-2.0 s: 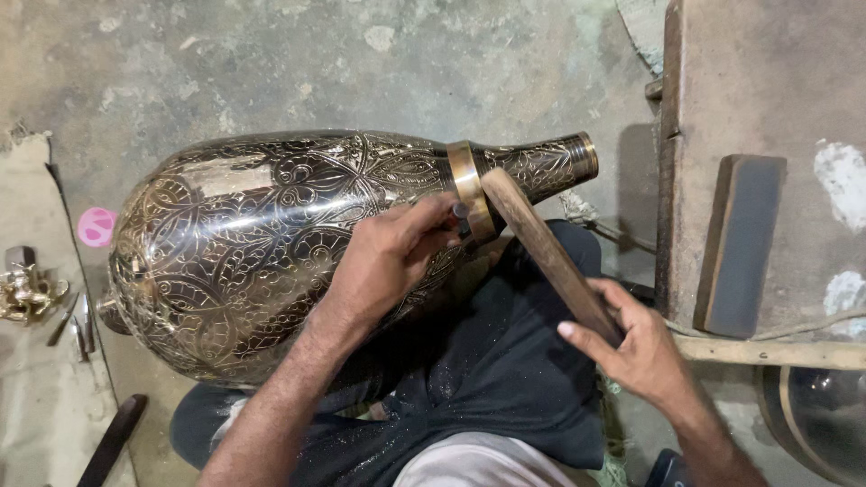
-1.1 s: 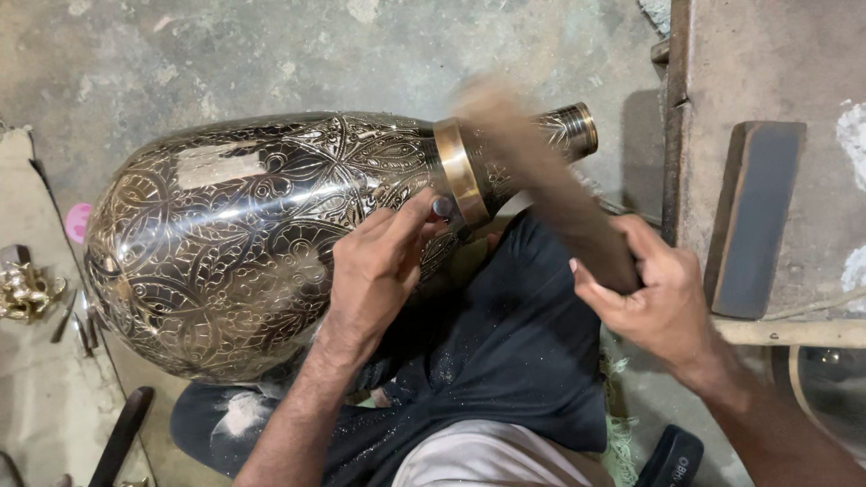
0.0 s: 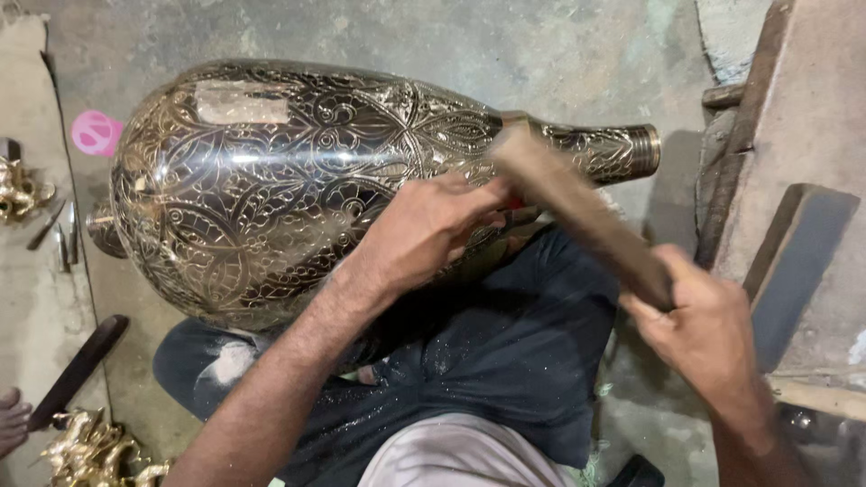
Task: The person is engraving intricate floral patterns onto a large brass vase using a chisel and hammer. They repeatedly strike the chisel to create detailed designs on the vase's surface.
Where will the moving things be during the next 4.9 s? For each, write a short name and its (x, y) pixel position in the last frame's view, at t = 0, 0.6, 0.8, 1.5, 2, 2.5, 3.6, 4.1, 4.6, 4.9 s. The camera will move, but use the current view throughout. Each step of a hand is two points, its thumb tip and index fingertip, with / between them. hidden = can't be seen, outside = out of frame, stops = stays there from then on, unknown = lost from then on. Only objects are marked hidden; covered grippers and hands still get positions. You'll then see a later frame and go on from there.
wooden mallet stick: (586, 219) (588, 222) (594, 219) (603, 224) (589, 241) (605, 242) (580, 239) (594, 243) (710, 243) (579, 251)
small chisel with red band: (509, 203) (515, 209) (516, 211) (517, 217) (520, 224) (519, 231) (517, 222) (520, 229) (521, 234) (519, 242)
left hand: (485, 213)/(519, 183) (476, 208)/(524, 187) (477, 210)/(527, 190) (498, 231)/(521, 203) (504, 236)/(531, 211) (503, 239)/(527, 224) (506, 232)/(528, 211) (505, 240)/(533, 217) (500, 241)/(526, 224) (495, 239)/(522, 225)
right hand: (617, 296)/(630, 269) (616, 294)/(632, 273) (616, 293)/(629, 274) (597, 286)/(615, 260) (581, 293)/(595, 288) (587, 295)/(599, 290) (603, 294)/(615, 285) (591, 294)/(600, 276) (598, 283)/(615, 283) (594, 294)/(604, 283)

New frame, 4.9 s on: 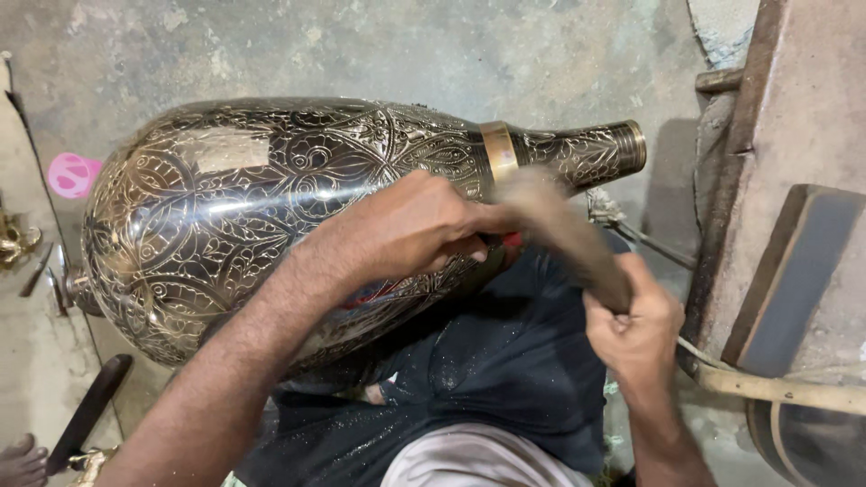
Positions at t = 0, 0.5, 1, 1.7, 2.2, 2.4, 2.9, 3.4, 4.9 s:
wooden mallet stick: (571, 241) (698, 244) (635, 253) (576, 233) (568, 256) (662, 257) (611, 272) (585, 270) (538, 221)
small chisel with red band: (507, 241) (510, 246) (510, 249) (502, 238) (502, 235) (505, 234) (506, 237) (496, 230) (459, 226)
left hand: (482, 240)/(509, 223) (479, 243)/(522, 229) (477, 250)/(524, 233) (480, 243)/(516, 224) (476, 235)/(512, 218) (482, 245)/(515, 220) (488, 250)/(515, 223) (458, 241)/(487, 238) (443, 247)/(462, 225)
right hand: (590, 284)/(598, 272) (578, 282)/(596, 282) (588, 279)/(602, 284) (581, 306)/(591, 287) (586, 314)/(600, 298) (594, 302)/(611, 300) (610, 303)/(621, 295) (617, 320)/(626, 302) (606, 272)/(614, 243)

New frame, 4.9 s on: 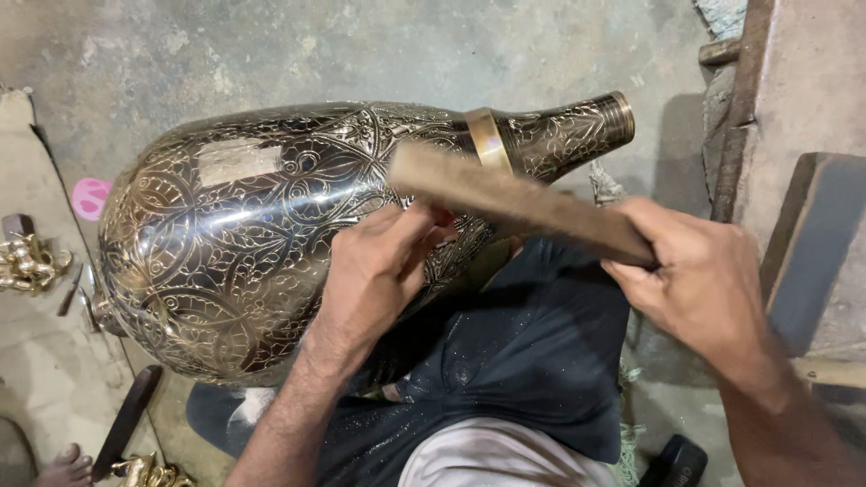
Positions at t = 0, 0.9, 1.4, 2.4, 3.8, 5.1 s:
wooden mallet stick: (524, 206) (519, 206) (639, 170) (647, 201) (577, 218) (576, 224)
small chisel with red band: (441, 216) (437, 221) (464, 213) (469, 209) (477, 232) (417, 210)
left hand: (428, 238)/(444, 216) (442, 234)/(448, 215) (446, 233)/(462, 199) (450, 232)/(473, 197) (448, 243)/(489, 213) (380, 223)/(426, 199)
right hand: (596, 253)/(602, 223) (598, 240)/(600, 218) (594, 243)/(608, 237) (600, 253)/(608, 242) (575, 283)/(589, 268) (585, 267)/(606, 247)

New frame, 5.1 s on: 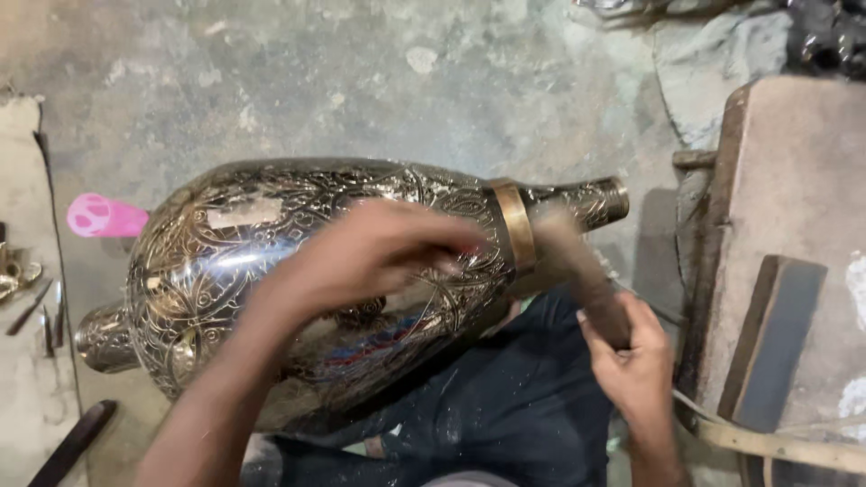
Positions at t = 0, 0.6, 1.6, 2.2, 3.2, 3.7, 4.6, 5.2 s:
large engraved brass vase: (332, 277) (334, 276) (317, 282) (310, 276) stops
wooden mallet stick: (582, 277) (628, 163) (628, 271) (611, 234) (541, 247) (657, 187) (546, 266) (550, 267)
small chisel with red band: (467, 252) (40, 383) (457, 197) (485, 223) (487, 231) (491, 235) (494, 247) (496, 254)
left hand: (431, 259)/(478, 243) (71, 354)/(38, 372) (457, 236)/(469, 192) (486, 246)/(493, 213) (486, 246)/(491, 220) (486, 252)/(491, 230) (482, 272)/(496, 235) (479, 279)/(490, 256)
right hand: (587, 316)/(606, 301) (601, 225)/(615, 200) (612, 349)/(611, 298) (610, 317)/(606, 290) (582, 299)/(581, 273) (586, 293)/(587, 276) (570, 308)/(579, 286) (576, 300)/(586, 285)

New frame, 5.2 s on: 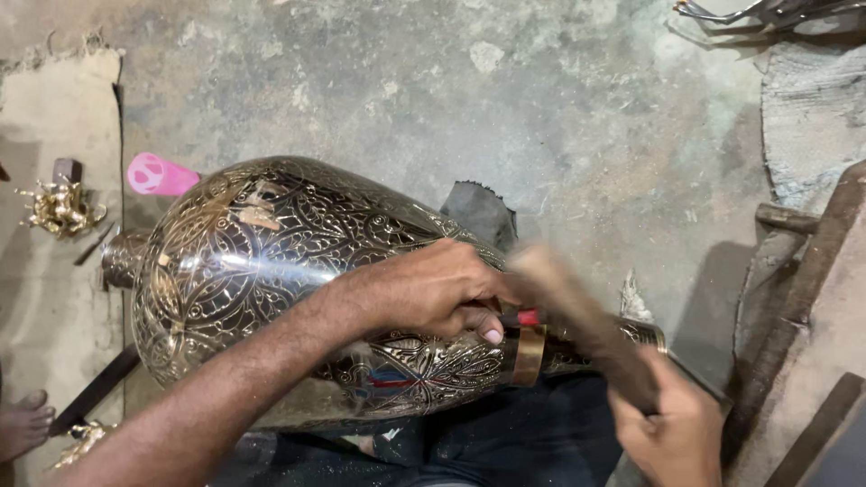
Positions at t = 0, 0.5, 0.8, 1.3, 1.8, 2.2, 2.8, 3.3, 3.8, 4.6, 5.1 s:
wooden mallet stick: (586, 329) (712, 341) (585, 340) (707, 343) (671, 316) (597, 318) (617, 318) (679, 316) (582, 333) (643, 353) (609, 349)
left hand: (496, 346)/(517, 314) (507, 344)/(539, 308) (505, 344)/(506, 323) (499, 344)/(533, 320) (500, 336)/(540, 293) (500, 336)/(538, 296) (498, 346)/(543, 294) (488, 340)/(529, 296) (486, 340)/(495, 307) (484, 337)/(528, 305) (489, 332)/(524, 312)
right hand: (607, 374)/(622, 363) (595, 383)/(611, 371) (607, 384)/(617, 370) (599, 395)/(612, 378) (591, 409)/(618, 355) (603, 404)/(623, 362) (614, 397)/(625, 377) (589, 386)/(610, 367) (597, 386)/(609, 369) (622, 395)/(634, 379) (614, 407)/(625, 385)

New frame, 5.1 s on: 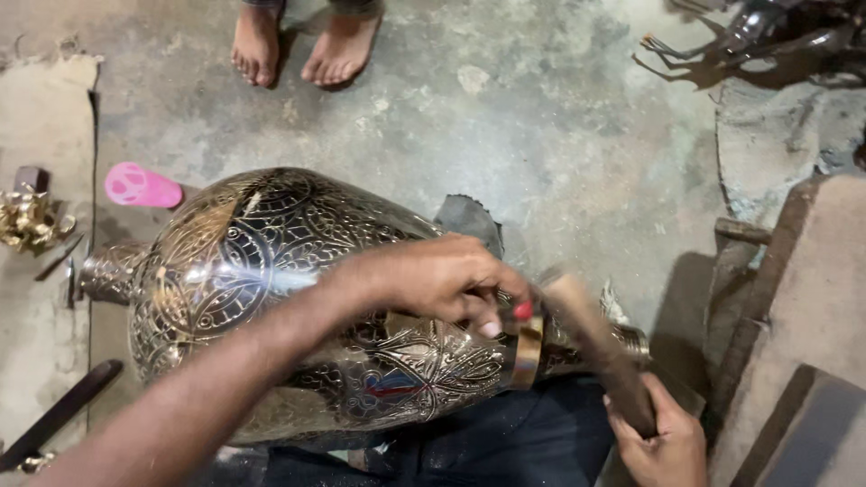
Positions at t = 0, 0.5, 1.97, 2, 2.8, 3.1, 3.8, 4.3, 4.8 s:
wooden mallet stick: (599, 352) (639, 296) (669, 276) (631, 281) (592, 311) (641, 308) (582, 329) (630, 333) (717, 333)
small chisel with red band: (520, 311) (527, 296) (531, 303) (531, 301) (533, 308) (537, 309) (534, 315) (539, 321) (540, 326)
left hand: (498, 334)/(528, 316) (528, 319)/(535, 283) (523, 322)/(532, 293) (525, 325)/(532, 292) (528, 327)/(530, 300) (528, 330)/(539, 299) (525, 335)/(533, 307) (533, 341)/(545, 306) (530, 347)/(542, 311)
right hand: (606, 407)/(615, 385) (635, 377)/(640, 347) (625, 366)/(630, 339) (626, 368)/(630, 339) (623, 369)/(628, 336) (615, 369)/(621, 342) (614, 380)/(623, 362) (619, 369)/(631, 361) (622, 373)/(628, 370)

